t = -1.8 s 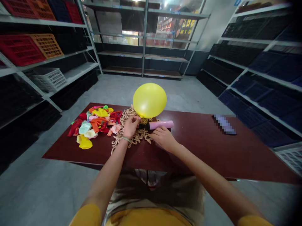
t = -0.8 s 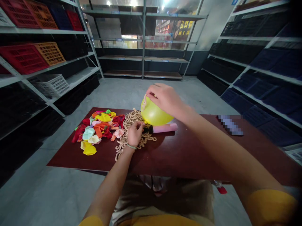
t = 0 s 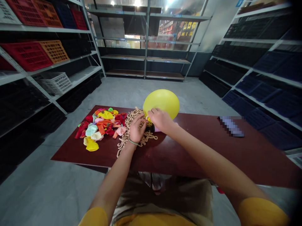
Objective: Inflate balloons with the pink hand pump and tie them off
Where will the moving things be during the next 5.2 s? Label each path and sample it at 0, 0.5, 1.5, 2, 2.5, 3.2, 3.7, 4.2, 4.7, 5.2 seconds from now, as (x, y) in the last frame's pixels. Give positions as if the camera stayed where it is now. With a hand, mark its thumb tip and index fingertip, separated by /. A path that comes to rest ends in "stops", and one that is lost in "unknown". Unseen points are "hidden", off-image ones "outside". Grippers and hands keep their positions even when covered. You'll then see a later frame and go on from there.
yellow inflated balloon: (162, 105) (163, 106) (168, 106) (164, 105) (168, 106) (178, 107) (170, 106) (167, 106) (166, 107) (160, 107)
short beige cord: (145, 118) (152, 116) (160, 118) (163, 114) (166, 117) (158, 115) (160, 118) (159, 121) (158, 120) (156, 118)
left hand: (146, 122)/(147, 122) (149, 116)/(147, 118) (154, 118)/(153, 120) (159, 118)/(161, 114) (169, 122)/(165, 123) (169, 124)/(164, 131) (164, 118)/(164, 127) (165, 121)/(164, 130) (164, 121)/(160, 124) (168, 123)/(161, 125)
right hand: (152, 116)/(150, 116) (159, 116)/(158, 117) (168, 117)/(166, 117) (172, 111)/(170, 111) (171, 112)/(168, 113) (158, 115)/(161, 113) (168, 112)/(164, 113) (167, 116)/(166, 118) (168, 122)/(166, 123) (165, 120)/(164, 121)

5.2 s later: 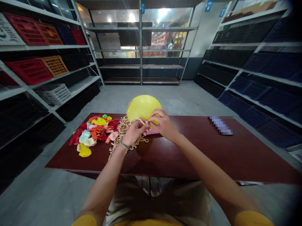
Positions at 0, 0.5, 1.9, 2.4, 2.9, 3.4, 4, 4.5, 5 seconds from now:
yellow inflated balloon: (144, 110) (146, 110) (147, 111) (145, 111) (146, 111) (153, 108) (158, 112) stops
short beige cord: (141, 121) (136, 122) (134, 125) (134, 125) (134, 126) (141, 119) (159, 87) hidden hidden
left hand: (151, 125)/(147, 127) (145, 122)/(142, 123) (143, 124)/(141, 127) (142, 126)/(139, 128) (140, 125)/(139, 129) (147, 118)/(146, 120) (143, 119)/(143, 118) (115, 134)/(115, 133) (111, 137)/(113, 137)
right hand: (150, 122)/(149, 123) (148, 124)/(147, 125) (153, 126)/(153, 127) (148, 127)/(149, 128) (151, 128)/(151, 129) (161, 122)/(159, 119) (161, 127)/(158, 124) (140, 138)/(136, 136) (142, 138)/(138, 135)

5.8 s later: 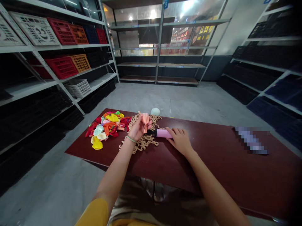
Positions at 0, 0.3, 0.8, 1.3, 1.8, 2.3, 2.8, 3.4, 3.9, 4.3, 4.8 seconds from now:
peach-pink balloon: (145, 119) (140, 119) (127, 121) (126, 120) (135, 120) (134, 124) (136, 123) (128, 108) (131, 109) (134, 109) (134, 121)
left hand: (142, 116)/(149, 117) (143, 121)/(142, 114) (129, 119)/(133, 116) (131, 118)/(134, 113) (140, 118)/(142, 116) (141, 119)/(145, 121) (142, 118)/(145, 119) (139, 114)/(140, 118) unknown
right hand: (168, 138)/(167, 128) (173, 137)/(175, 130) (166, 143)/(163, 133) (165, 142)/(163, 132) (166, 140)/(165, 130) (163, 141)/(165, 129) (165, 141)/(166, 130) stops

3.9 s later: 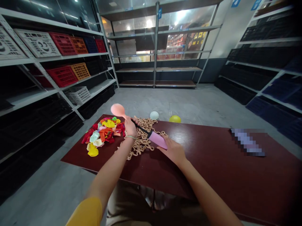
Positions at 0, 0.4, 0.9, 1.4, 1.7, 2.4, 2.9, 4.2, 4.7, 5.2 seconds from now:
pink hand pump: (157, 139) (157, 139) (157, 139) (157, 139) (157, 139) (155, 139) (154, 141) (160, 139) (162, 137) (172, 135)
peach-pink balloon: (125, 115) (128, 115) (128, 127) (129, 127) (116, 107) (118, 107) (123, 116) (123, 120) (120, 122) (116, 122)
right hand: (159, 146)/(161, 135) (160, 145)/(162, 135) (160, 145)/(162, 135) (160, 145)/(162, 135) (161, 146)/(163, 136) (159, 146)/(160, 137) (158, 147)/(160, 138) (166, 144)/(166, 135) (169, 141)/(168, 133) (181, 139)/(180, 132)

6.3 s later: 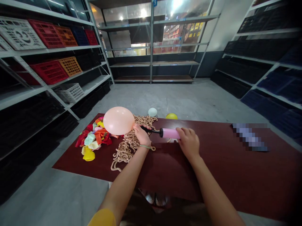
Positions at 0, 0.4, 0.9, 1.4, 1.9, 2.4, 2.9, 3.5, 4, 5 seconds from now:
pink hand pump: (169, 133) (169, 135) (177, 133) (175, 133) (164, 133) (162, 135) (172, 133) (176, 134) (173, 133) (163, 135)
peach-pink balloon: (119, 121) (116, 123) (113, 120) (118, 118) (116, 118) (114, 119) (111, 120) (113, 118) (113, 117) (107, 119)
right hand: (181, 137)/(177, 128) (178, 138)/(177, 129) (187, 135)/(187, 128) (184, 136)/(182, 129) (175, 137)/(172, 129) (171, 139)/(168, 131) (184, 136)/(181, 129) (187, 136)/(185, 129) (184, 136)/(181, 129) (174, 140)/(170, 131)

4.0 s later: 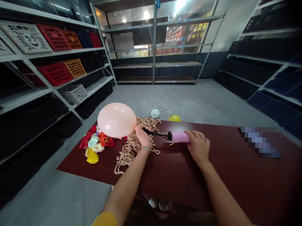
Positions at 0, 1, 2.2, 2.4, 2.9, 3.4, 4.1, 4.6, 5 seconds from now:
pink hand pump: (178, 137) (168, 138) (164, 140) (162, 142) (163, 146) stops
peach-pink balloon: (117, 120) (112, 122) (85, 107) (111, 100) (151, 106) (151, 107) (169, 117) (171, 118) (173, 112)
left hand: (138, 126)/(142, 128) (136, 127)/(140, 129) (117, 117)/(122, 123) (134, 119)/(136, 125) (147, 126)/(148, 133) (152, 130)/(153, 134) (155, 134)/(155, 141) (155, 132)/(153, 140) (153, 131)/(153, 133)
right hand: (189, 140)/(185, 132) (179, 144)/(175, 134) (176, 146)/(170, 135) (174, 148)/(169, 136) (172, 150)/(168, 140) (169, 140)/(159, 134) (159, 132)/(151, 128) (159, 130)/(151, 129) (159, 128)/(152, 124)

